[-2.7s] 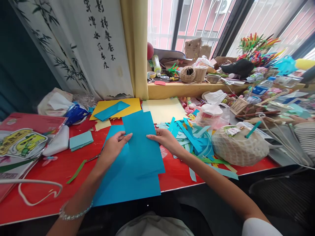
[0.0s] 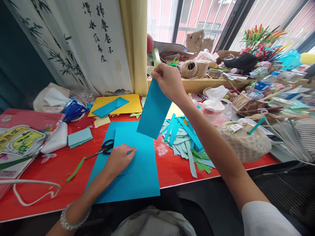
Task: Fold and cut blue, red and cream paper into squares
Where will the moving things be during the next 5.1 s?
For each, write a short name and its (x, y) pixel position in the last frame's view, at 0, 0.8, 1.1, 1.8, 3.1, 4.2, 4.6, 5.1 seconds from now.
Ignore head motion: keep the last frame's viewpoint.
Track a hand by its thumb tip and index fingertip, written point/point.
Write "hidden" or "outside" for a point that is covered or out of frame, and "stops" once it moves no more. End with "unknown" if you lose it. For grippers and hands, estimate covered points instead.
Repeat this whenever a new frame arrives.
creased blue paper sheet: (155, 109) (150, 121) (149, 113) (158, 114) (139, 127) (152, 109) (152, 117) (145, 127)
left hand: (136, 148)/(138, 149) (139, 92)/(145, 93) (142, 101)/(146, 103) (141, 147)/(145, 151) (135, 106)/(138, 100) (125, 154)/(128, 153) (147, 94)/(149, 93) (147, 98)/(146, 95)
right hand: (151, 73)/(154, 78) (134, 86)/(138, 90) (138, 76)/(142, 82) (152, 72)/(155, 77) (133, 90)/(136, 96) (159, 70)/(161, 78) (142, 87)/(142, 93) (143, 90)/(146, 95)

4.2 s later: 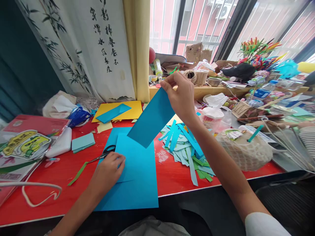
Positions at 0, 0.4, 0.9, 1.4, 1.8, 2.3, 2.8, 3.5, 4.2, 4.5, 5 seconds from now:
creased blue paper sheet: (153, 117) (152, 124) (146, 133) (148, 132) (152, 143) (158, 143) (169, 131) (159, 139) (153, 145) (162, 138) (182, 120)
left hand: (125, 159)/(128, 159) (147, 103)/(150, 102) (148, 107)/(147, 104) (146, 111)/(146, 109) (149, 121)/(149, 123) (149, 135)/(149, 137) (146, 169)/(145, 174) (153, 118)/(158, 115) (151, 126)/(156, 126) (155, 142)/(160, 139) (139, 175)/(145, 176)
right hand: (159, 82)/(161, 89) (143, 97)/(143, 102) (144, 100)/(147, 104) (142, 102)/(142, 107) (144, 101)/(147, 106) (153, 100)/(156, 105) (181, 81)/(181, 89) (151, 105)/(152, 109) (146, 104)/(154, 111) (160, 96)/(167, 104) (204, 68)/(201, 81)

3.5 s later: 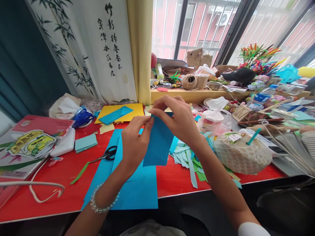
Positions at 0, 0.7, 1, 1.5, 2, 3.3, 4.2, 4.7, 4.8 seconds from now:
creased blue paper sheet: (159, 139) (153, 145) (162, 138) (181, 122) (158, 141) (173, 124) (151, 155) (155, 146) (158, 144)
left hand: (154, 119)/(159, 117) (152, 127)/(157, 127) (156, 142)/(160, 139) (140, 175)/(146, 176) (158, 114)/(162, 112) (137, 168)/(145, 164) (149, 127)/(150, 125) (152, 140)/(152, 144) (151, 145)/(151, 149)
right hand: (152, 107)/(154, 111) (147, 107)/(155, 113) (161, 99)/(167, 106) (201, 74)/(200, 86) (154, 107)/(153, 109) (198, 77)/(197, 87) (149, 113)/(153, 121) (157, 107)/(162, 115) (162, 103)/(167, 110)

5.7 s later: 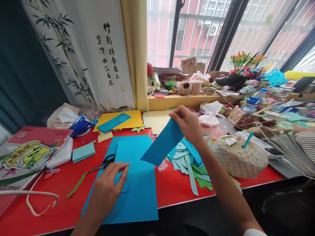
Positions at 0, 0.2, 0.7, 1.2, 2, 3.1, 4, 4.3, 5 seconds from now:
creased blue paper sheet: (164, 142) (154, 142) (154, 147) (163, 149) (146, 140) (154, 156) (160, 155) (152, 174) (147, 162)
left hand: (130, 171)/(131, 167) (149, 133)/(151, 130) (157, 128)/(157, 129) (150, 147)/(151, 149) (140, 131)/(141, 124) (146, 154)/(147, 158) (156, 157)/(162, 149) (154, 153)/(156, 149) (133, 146)/(136, 141)
right hand: (169, 112)/(174, 117) (155, 119)/(157, 123) (158, 113)/(162, 117) (171, 103)/(175, 109) (144, 120)/(147, 123) (159, 110)/(164, 117) (161, 143)/(161, 148) (158, 139)/(157, 143) (154, 143)/(150, 146)

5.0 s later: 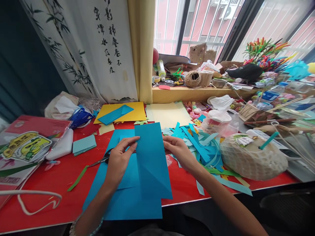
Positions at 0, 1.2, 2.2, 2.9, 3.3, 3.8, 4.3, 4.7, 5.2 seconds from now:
creased blue paper sheet: (153, 161) (155, 176) (162, 143) (152, 171) (159, 187) (156, 189) stops
left hand: (137, 142)/(140, 137) (133, 143)/(133, 136) (142, 155)/(151, 151) (148, 140)/(146, 134) (152, 150)/(150, 149) (149, 148)/(150, 151) (149, 151)/(150, 154) (150, 153)/(151, 154) (152, 153)/(152, 156)
right hand: (161, 140)/(155, 143) (165, 142)/(177, 150) (181, 124)/(176, 116) (162, 141)/(158, 140) (152, 146)/(148, 142) (150, 151)/(149, 154) (151, 154)/(150, 158) (151, 155)/(150, 158) (152, 155)/(153, 159)

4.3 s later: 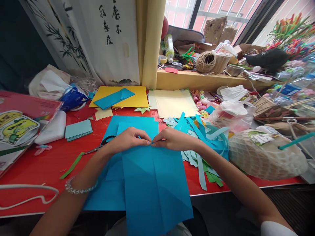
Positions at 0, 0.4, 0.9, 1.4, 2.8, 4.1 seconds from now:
creased blue paper sheet: (156, 185) (156, 186) (158, 187) (158, 190) (154, 183) (152, 171)
left hand: (152, 143)/(152, 146) (152, 145)/(153, 146) (155, 145)/(154, 148) (154, 149)/(154, 151) (150, 140)/(149, 141) (139, 130)/(140, 119)
right hand: (153, 146)/(152, 150) (153, 147)/(151, 150) (155, 147)/(155, 151) (155, 151)/(156, 155) (153, 141)/(149, 144) (150, 154)/(149, 136)

